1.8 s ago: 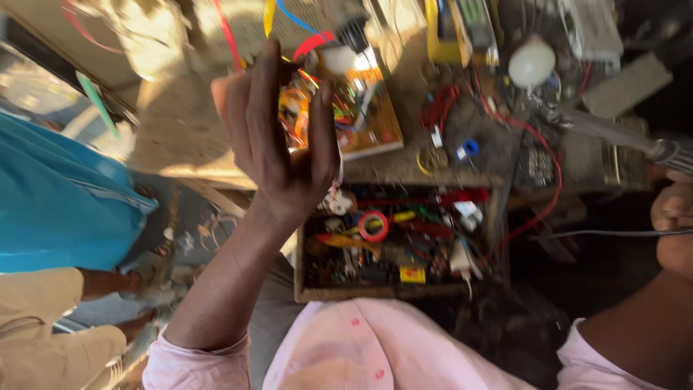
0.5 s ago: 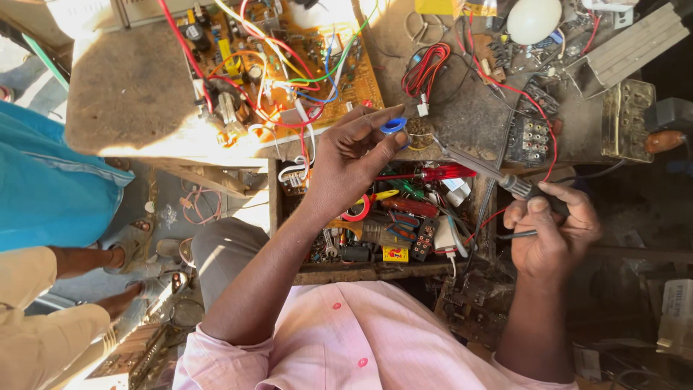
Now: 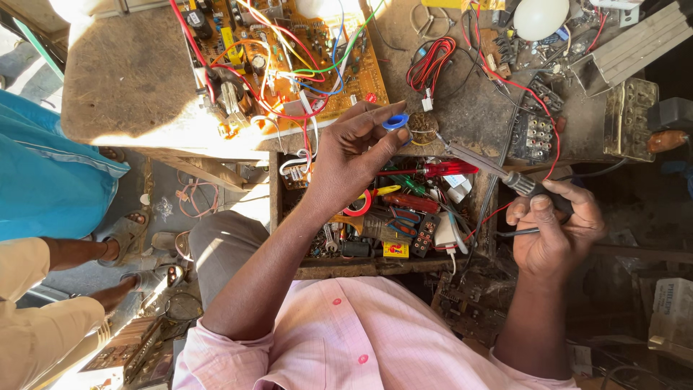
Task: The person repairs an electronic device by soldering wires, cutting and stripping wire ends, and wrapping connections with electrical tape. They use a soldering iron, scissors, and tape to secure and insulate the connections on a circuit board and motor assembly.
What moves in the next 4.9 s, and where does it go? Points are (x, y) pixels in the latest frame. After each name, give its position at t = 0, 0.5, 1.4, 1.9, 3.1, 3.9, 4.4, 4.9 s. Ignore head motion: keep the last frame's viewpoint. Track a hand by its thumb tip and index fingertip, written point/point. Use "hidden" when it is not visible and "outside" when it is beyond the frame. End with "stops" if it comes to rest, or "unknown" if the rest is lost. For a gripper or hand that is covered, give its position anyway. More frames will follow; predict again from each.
soldering iron: (515, 181) (516, 184) (512, 183) (566, 175) (538, 20) outside outside outside
blue solder spool: (395, 122) (397, 126) (398, 129) (434, 131) (439, 123) stops
left hand: (402, 137)/(403, 106) (405, 139)/(405, 109) (405, 145)/(406, 115) (425, 151)/(432, 130) outside outside outside outside
right hand: (539, 198)/(545, 193) (541, 202)/(547, 196) (538, 201)/(543, 195) (583, 198)/(593, 193) (559, 51)/(569, 46) (512, 12)/outside (505, 11)/outside (490, 15)/(522, 4)

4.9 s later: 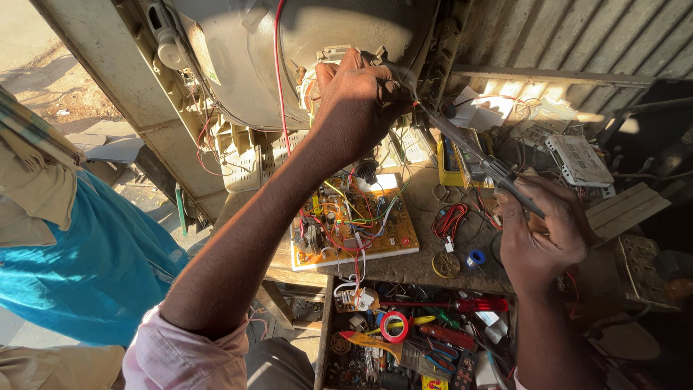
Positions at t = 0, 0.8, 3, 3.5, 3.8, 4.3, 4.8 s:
soldering iron: (493, 167) (508, 175) (599, 175) outside (669, 306) (630, 289) (579, 266)
left hand: (410, 111)/(404, 105) (427, 99)/(420, 98) (412, 116)/(411, 114) (324, 241)/(308, 200) (177, 268)/(254, 239) (239, 258)/(308, 243) (349, 234)/(328, 207)
right hand: (504, 191)/(524, 185) (529, 196)/(550, 191) (630, 216)/(632, 210) outside (672, 328)/(684, 328) (654, 300)/(671, 315) (448, 194)/(463, 170)

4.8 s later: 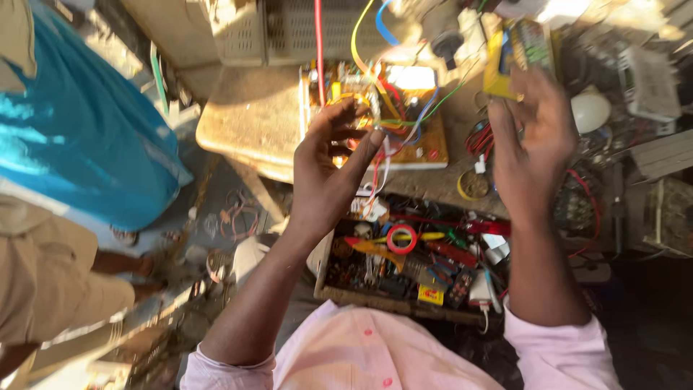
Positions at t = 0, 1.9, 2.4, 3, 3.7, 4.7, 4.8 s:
red electrical tape roll: (402, 238) (402, 238) (402, 238) (402, 238) (367, 243) (337, 229) (337, 228)

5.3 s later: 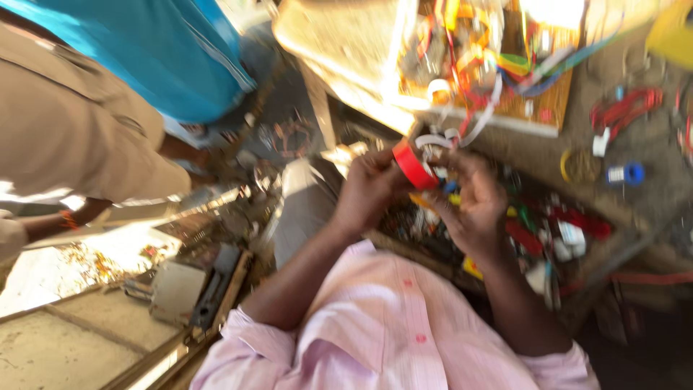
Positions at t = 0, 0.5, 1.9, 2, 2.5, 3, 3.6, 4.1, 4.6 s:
red electrical tape roll: (414, 165) (421, 167) (412, 61) outside (421, 212) stops
strip of red tape: hidden hidden hidden hidden (479, 172) (490, 167) (606, 79) outside outside
left hand: (410, 161)/(423, 155) (429, 166)/(438, 163) (424, 17)/(415, 43) outside (436, 220)/(441, 184) (476, 167)/(488, 144) (557, 51)/(564, 0) outside outside
right hand: (431, 191)/(446, 156) (442, 191)/(450, 162) (426, 150)/(465, 168) (372, 305)/(415, 311) (483, 170)/(505, 165) (493, 169)/(511, 151) (614, 97)/(621, 84) outside outside

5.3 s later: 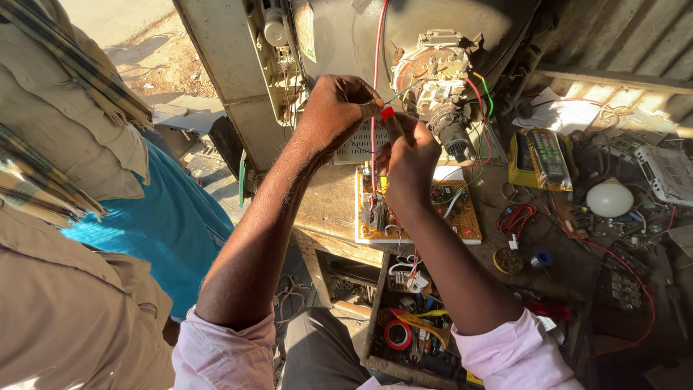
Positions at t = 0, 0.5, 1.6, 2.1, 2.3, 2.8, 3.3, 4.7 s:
blue wire: (391, 101) (390, 101) (387, 107) (389, 112) (383, 108) (380, 110) (383, 112) (384, 118)
left hand: (377, 104)/(377, 104) (376, 108)/(378, 104) (374, 117)/(382, 106) (376, 119)/(376, 112) (374, 113)/(373, 106) (370, 116)/(372, 108) (371, 118)/(371, 110) (370, 120)/(368, 134)
right hand: (390, 121)/(386, 119) (385, 118)/(382, 114) (390, 116)/(387, 120) (390, 123)/(389, 124) (390, 120)/(388, 123) (382, 122)/(377, 121) (384, 124)/(381, 122) (372, 126)/(369, 123)

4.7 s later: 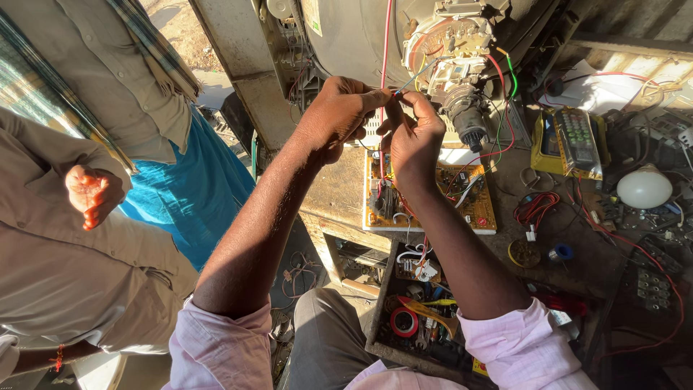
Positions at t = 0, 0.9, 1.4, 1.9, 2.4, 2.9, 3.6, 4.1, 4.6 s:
strip of red tape: (395, 95) (393, 103) (393, 74) (390, 89) (394, 100) (392, 103) (396, 93) (391, 81) (395, 92)
left hand: (386, 93)/(383, 108) (382, 105)/(388, 92) (384, 93)/(389, 97) (380, 88)/(379, 103) (391, 93)/(391, 90) (385, 96)/(387, 85) (389, 100)/(390, 87) (384, 89)/(390, 93) (390, 83)/(390, 101)
right hand: (388, 99)/(384, 97) (404, 101)/(402, 109) (408, 106)/(406, 90) (391, 105)/(404, 73) (399, 106)/(393, 105) (399, 104)/(398, 105) (416, 94)/(404, 111) (404, 96)/(400, 84) (404, 102)/(402, 80)

